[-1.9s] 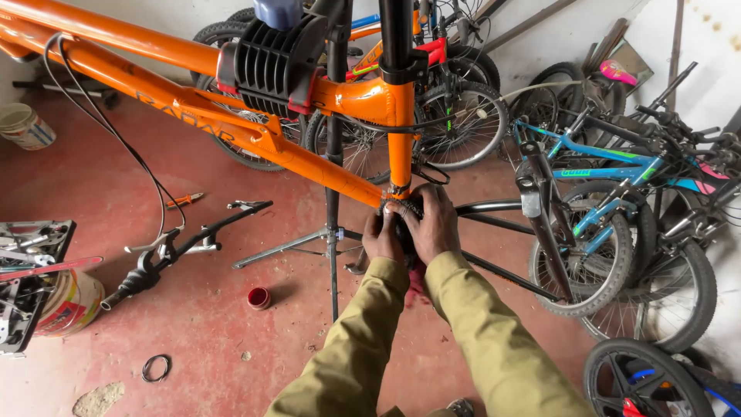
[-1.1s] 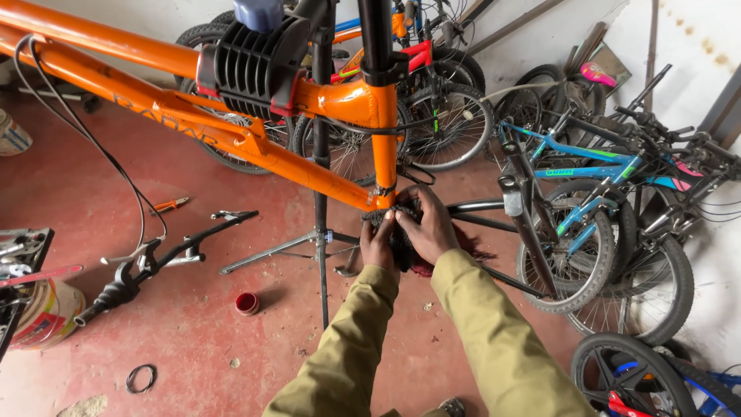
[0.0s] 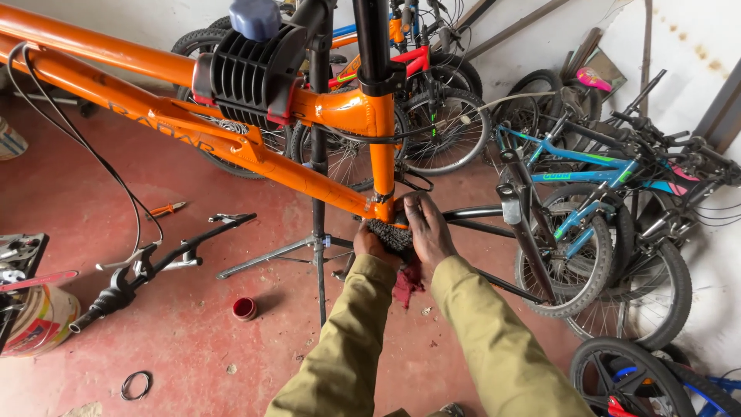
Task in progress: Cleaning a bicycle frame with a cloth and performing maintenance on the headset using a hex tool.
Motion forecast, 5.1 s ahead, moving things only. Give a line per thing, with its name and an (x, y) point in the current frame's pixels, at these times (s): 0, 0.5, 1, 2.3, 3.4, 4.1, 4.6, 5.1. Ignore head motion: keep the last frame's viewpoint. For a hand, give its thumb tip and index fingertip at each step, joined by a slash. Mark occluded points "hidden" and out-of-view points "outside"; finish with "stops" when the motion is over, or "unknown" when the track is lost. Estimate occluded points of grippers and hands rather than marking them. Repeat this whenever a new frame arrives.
dark grey and red cloth: (396, 248) (380, 258) (370, 256) (398, 279) (368, 279) (358, 297) (341, 263) (346, 244)
left hand: (398, 228)/(391, 220) (362, 243)/(362, 227) (357, 258)/(357, 258) (383, 244)/(385, 241) (365, 286)/(347, 255) (332, 281)/(317, 277) (345, 259)/(339, 244) (310, 204)/(315, 175)
right hand: (410, 194)/(403, 205) (406, 199)/(401, 203) (398, 209)/(399, 208) (389, 217)/(395, 208) (397, 288)/(387, 299) (407, 272)/(399, 281) (368, 239)/(378, 239) (371, 225)/(373, 215)

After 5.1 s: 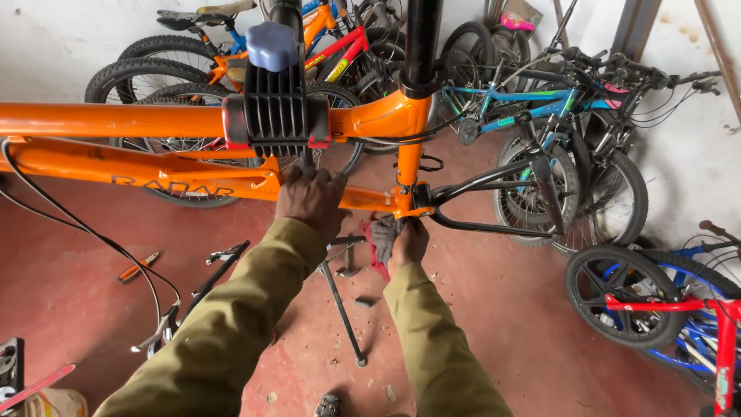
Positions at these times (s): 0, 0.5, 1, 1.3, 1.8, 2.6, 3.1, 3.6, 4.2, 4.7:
dark grey and red cloth: (382, 241) (356, 297) (422, 239) (372, 254) (365, 254) (367, 260) (359, 262) (401, 310) (387, 290) (371, 261)
right hand: (400, 216)/(398, 206) (412, 254)/(402, 245) (394, 237)/(403, 219) (395, 223)/(393, 211) (404, 217)/(397, 220) (387, 227)/(392, 233) (407, 233)/(387, 230) (433, 252)/(421, 250) (430, 242)/(437, 238) (385, 237)/(395, 220)

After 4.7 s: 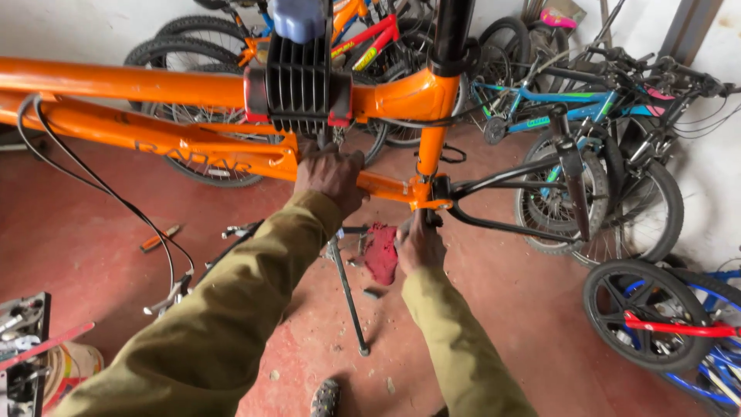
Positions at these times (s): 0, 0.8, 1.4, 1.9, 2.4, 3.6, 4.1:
dark grey and red cloth: (383, 251) (371, 228) (395, 286) (401, 280) (392, 277) (380, 238) (388, 273)
left hand: (359, 191)/(355, 171) (345, 185)/(348, 174) (360, 188)/(358, 170) (366, 195)/(360, 165) (363, 192)/(359, 166) (363, 196)/(357, 168) (369, 195)/(363, 167)
right hand: (400, 228)/(412, 212) (429, 199)/(425, 198) (412, 226)/(417, 216) (422, 233)/(422, 212) (415, 234)/(418, 214) (405, 190)/(408, 188) (420, 235)/(424, 211)

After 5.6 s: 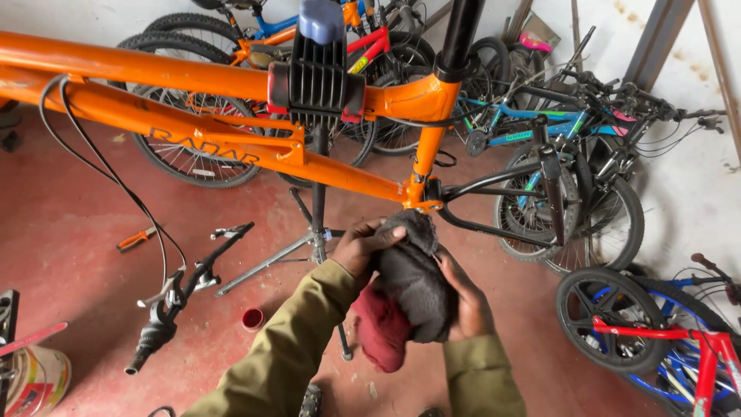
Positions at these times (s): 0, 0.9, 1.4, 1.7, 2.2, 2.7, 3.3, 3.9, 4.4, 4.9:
dark grey and red cloth: (405, 290) (385, 294) (389, 295) (406, 272) (422, 274) (386, 270) (385, 268) (371, 247) (361, 262) (393, 248)
left hand: (406, 230)/(408, 228) (356, 225)/(346, 238) (373, 229)/(382, 236) (405, 271)/(427, 257) (387, 287)/(403, 276) (370, 187)/(379, 190) (359, 197)/(351, 172) (359, 199)/(351, 174) (354, 195)/(350, 171) (354, 190)/(353, 172)
right hand: (440, 257)/(416, 231) (442, 294)/(446, 298) (454, 291)/(445, 281) (460, 265)/(413, 264) (450, 250)/(425, 250) (416, 242)/(424, 232) (390, 218)/(415, 205) (404, 208)/(416, 204) (395, 210)/(402, 204) (394, 207)/(399, 201)

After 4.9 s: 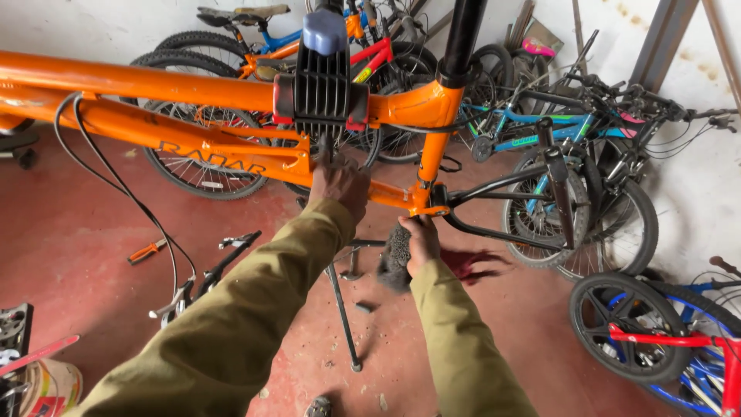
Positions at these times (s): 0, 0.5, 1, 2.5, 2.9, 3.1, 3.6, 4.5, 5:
dark grey and red cloth: (401, 257) (367, 242) (470, 275) (390, 235) (377, 212) (381, 212) (384, 217) (388, 224) (387, 208)
right hand: (402, 216)/(406, 209) (400, 220)/(410, 210) (405, 230)/(410, 216) (421, 218)/(416, 221) (412, 207)/(395, 195) (420, 205)/(415, 189) (426, 197)/(420, 185) (430, 197)/(431, 186) (435, 192)/(431, 180)

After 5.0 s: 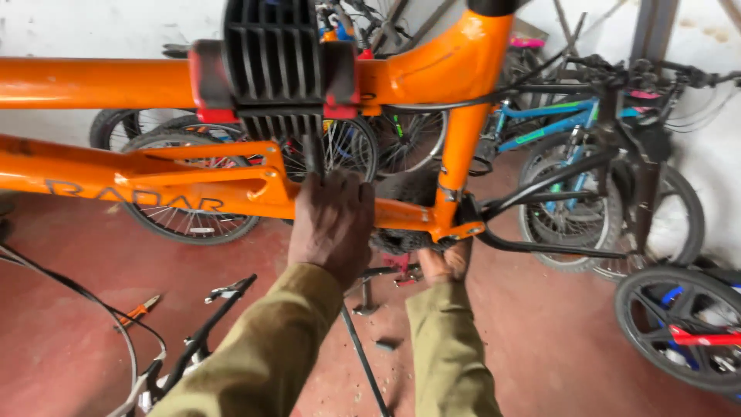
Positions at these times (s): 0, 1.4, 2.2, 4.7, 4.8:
dark grey and red cloth: (405, 237) (413, 227) (432, 281) (424, 397) (440, 404)
left hand: (362, 232)/(359, 204) (355, 231)/(364, 215) (375, 236)/(367, 209) (386, 339)/(428, 338) (404, 345)/(430, 348)
right hand: (465, 209)/(456, 194) (469, 216)/(455, 198) (418, 256)/(416, 246) unknown

